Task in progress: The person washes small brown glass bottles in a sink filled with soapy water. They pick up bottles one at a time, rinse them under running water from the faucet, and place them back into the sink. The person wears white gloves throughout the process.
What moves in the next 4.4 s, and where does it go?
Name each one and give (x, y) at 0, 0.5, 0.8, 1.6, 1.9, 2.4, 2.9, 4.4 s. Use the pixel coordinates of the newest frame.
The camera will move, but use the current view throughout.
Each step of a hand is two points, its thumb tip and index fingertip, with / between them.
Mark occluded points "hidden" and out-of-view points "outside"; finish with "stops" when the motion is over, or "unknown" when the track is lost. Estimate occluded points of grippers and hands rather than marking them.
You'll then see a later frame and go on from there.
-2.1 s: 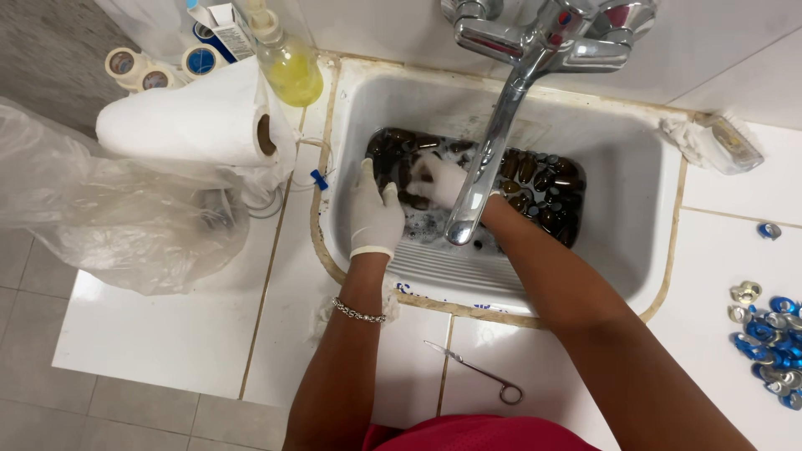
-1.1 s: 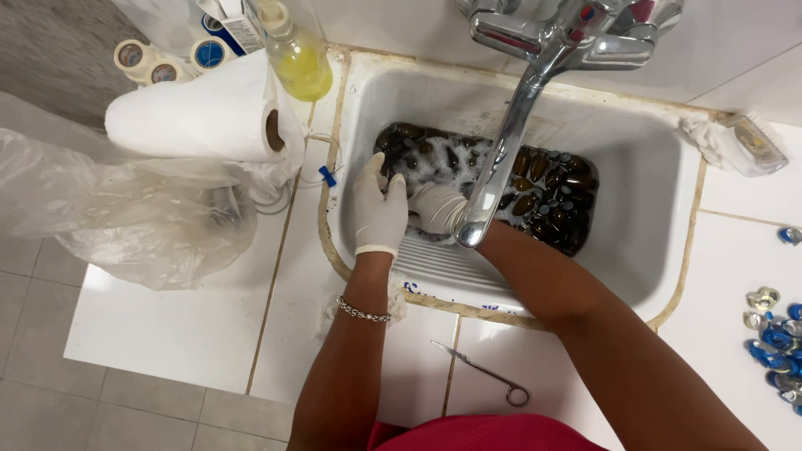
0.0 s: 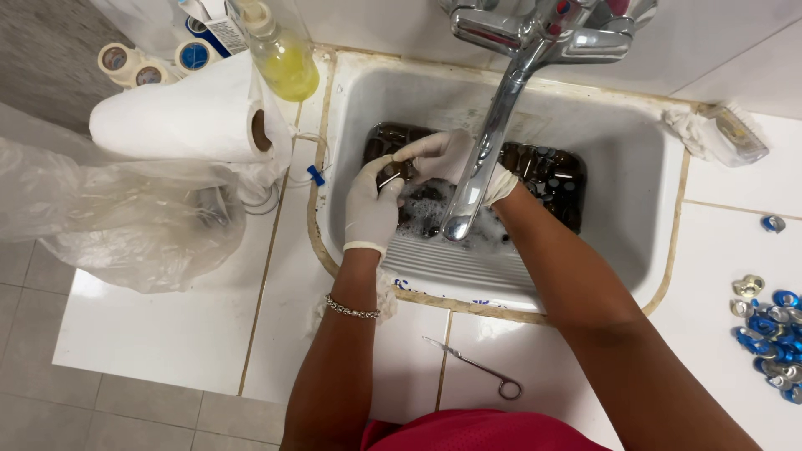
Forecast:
left hand: (399, 180)/(393, 160) (387, 184)/(378, 160) (395, 189)/(379, 161) (386, 178)/(369, 154) (391, 177)/(374, 155) (388, 175)/(370, 155) (389, 173)/(382, 155) (394, 179)/(379, 159)
right hand: (409, 166)/(393, 151) (416, 162)/(396, 146) (389, 159)/(388, 142) (412, 195)/(415, 191) (394, 211)/(396, 194) (399, 193)/(399, 184) (418, 166)/(393, 154) (427, 186)/(430, 165)

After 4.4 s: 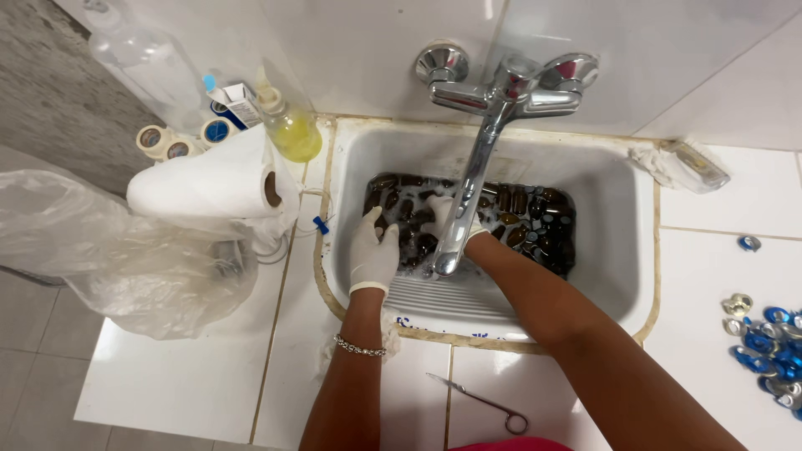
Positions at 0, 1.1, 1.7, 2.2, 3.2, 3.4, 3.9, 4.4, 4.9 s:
small brown glass bottle: hidden hidden hidden hidden (407, 216) (403, 214) (398, 216) (389, 221) hidden
left hand: (391, 224)/(376, 207) (414, 242)/(405, 217) (405, 242)/(386, 218) (402, 231)/(381, 212) (416, 227)/(400, 206) (413, 227)/(392, 193) (398, 220)/(395, 202) (394, 221)/(369, 207) (392, 220)/(367, 205)
right hand: (425, 230)/(426, 210) (426, 221)/(414, 207) (404, 213)/(396, 208) (437, 205)/(436, 196) (417, 201)/(409, 198) (415, 199)/(403, 191) (424, 207)/(402, 197) (404, 213)/(402, 204) (439, 236)/(423, 225)

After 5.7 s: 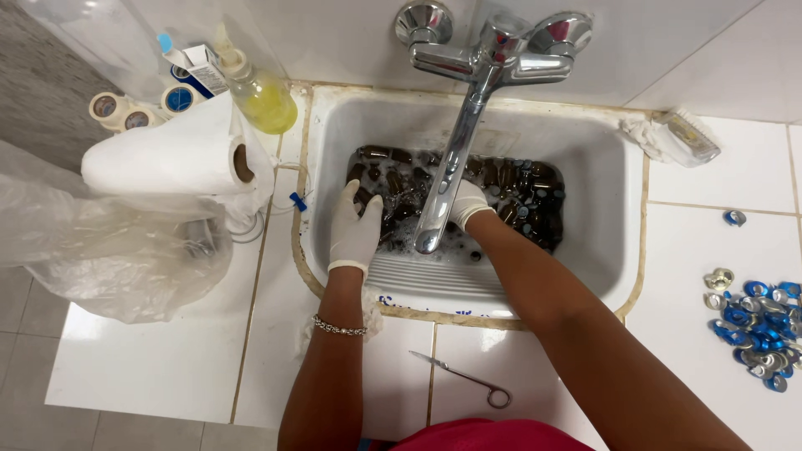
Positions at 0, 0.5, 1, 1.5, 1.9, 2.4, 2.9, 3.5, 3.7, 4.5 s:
left hand: (379, 198)/(353, 182) (382, 197)/(374, 179) (382, 197)/(379, 183) (381, 197)/(380, 187) (379, 198)/(381, 190) (387, 203)/(387, 194) (388, 209)/(373, 183) (376, 197)/(357, 182) (375, 199)/(358, 183) (378, 201)/(381, 185)
right hand: (417, 195)/(413, 185) (407, 181)/(388, 165) (405, 190)/(386, 174) (406, 188)/(386, 175) (401, 193)/(386, 174) (408, 189)/(388, 183) (391, 181)/(381, 163) (407, 208)/(404, 189) (404, 211)/(401, 197) (396, 186)/(382, 189)

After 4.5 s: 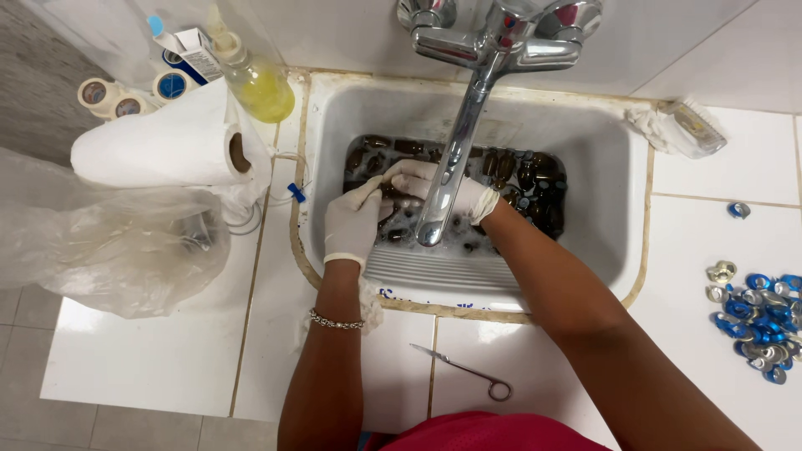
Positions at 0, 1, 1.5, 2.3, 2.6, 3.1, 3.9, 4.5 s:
left hand: (376, 192)/(380, 176) (366, 190)/(359, 169) (363, 186)/(356, 167) (371, 185)/(364, 168) (392, 191)/(368, 170) (391, 197)/(380, 184) (383, 194)/(361, 175) (383, 194)/(363, 177)
right hand: (395, 177)/(380, 180) (420, 202)/(412, 175) (420, 196)/(406, 192) (416, 247)/(409, 243) (387, 195)/(377, 185) (400, 190)/(381, 183) (404, 216)/(401, 207) (406, 230)/(401, 222)

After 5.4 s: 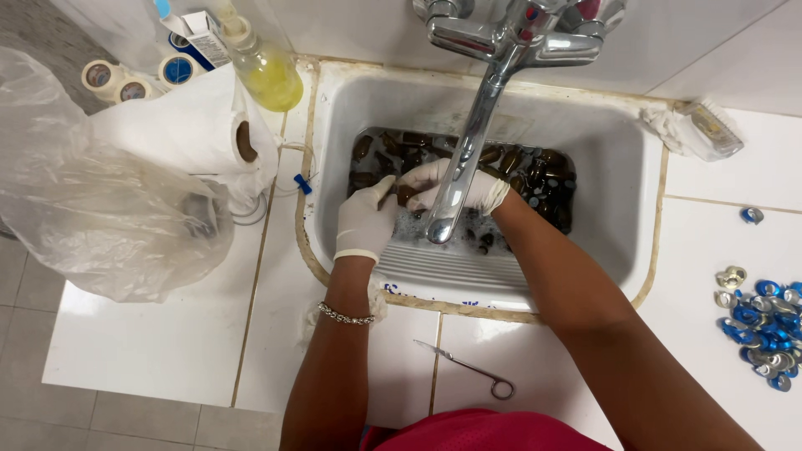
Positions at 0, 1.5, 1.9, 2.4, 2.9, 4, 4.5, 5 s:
small brown glass bottle: hidden hidden hidden hidden (405, 188) (416, 188) (415, 205) hidden
left hand: (391, 194)/(392, 176) (364, 178)/(366, 161) (369, 180)/(370, 163) (377, 192)/(371, 175) (394, 193)/(393, 181) (402, 193)/(402, 182) (391, 216)/(394, 199) (379, 189)/(374, 177)
right hand: (402, 216)/(391, 196) (396, 216)/(381, 206) (401, 226)/(395, 207) (389, 219)/(385, 209) (395, 169)/(388, 177) (399, 169)/(395, 167) (411, 199)/(408, 193) (418, 195)/(414, 189)

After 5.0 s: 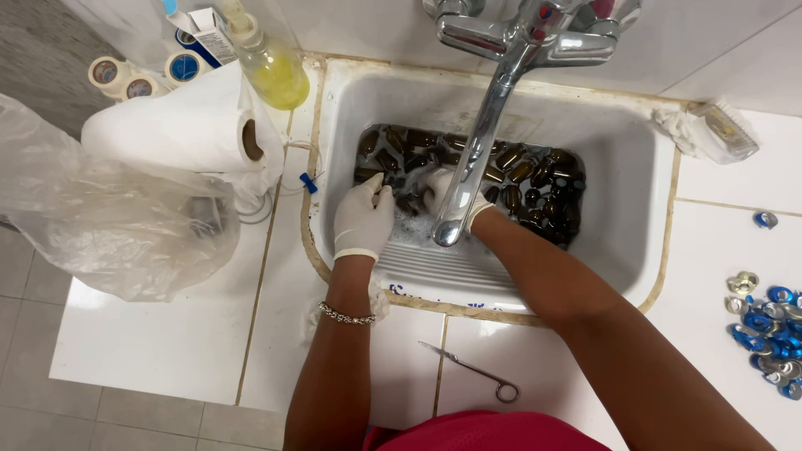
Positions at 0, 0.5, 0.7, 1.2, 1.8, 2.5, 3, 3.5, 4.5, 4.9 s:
small brown glass bottle: hidden (410, 205) (409, 183) (427, 190) (422, 197) hidden hidden hidden hidden hidden
left hand: (385, 187)/(381, 175) (383, 190)/(378, 175) (399, 196)/(397, 177) (415, 191)/(413, 175) (409, 197)/(417, 182) (377, 178)/(367, 158) (382, 177)/(369, 158) (382, 180)/(371, 160) (402, 185)/(407, 171) (402, 195)/(401, 177)
right hand: (425, 193)/(420, 187) (413, 225)/(399, 208) (409, 189)/(390, 164) (408, 179)/(414, 189) (412, 188)/(406, 191) (426, 208)/(412, 201) (442, 216)/(429, 214) (442, 225)/(431, 225) (408, 162)/(414, 178) (404, 177)/(408, 186)

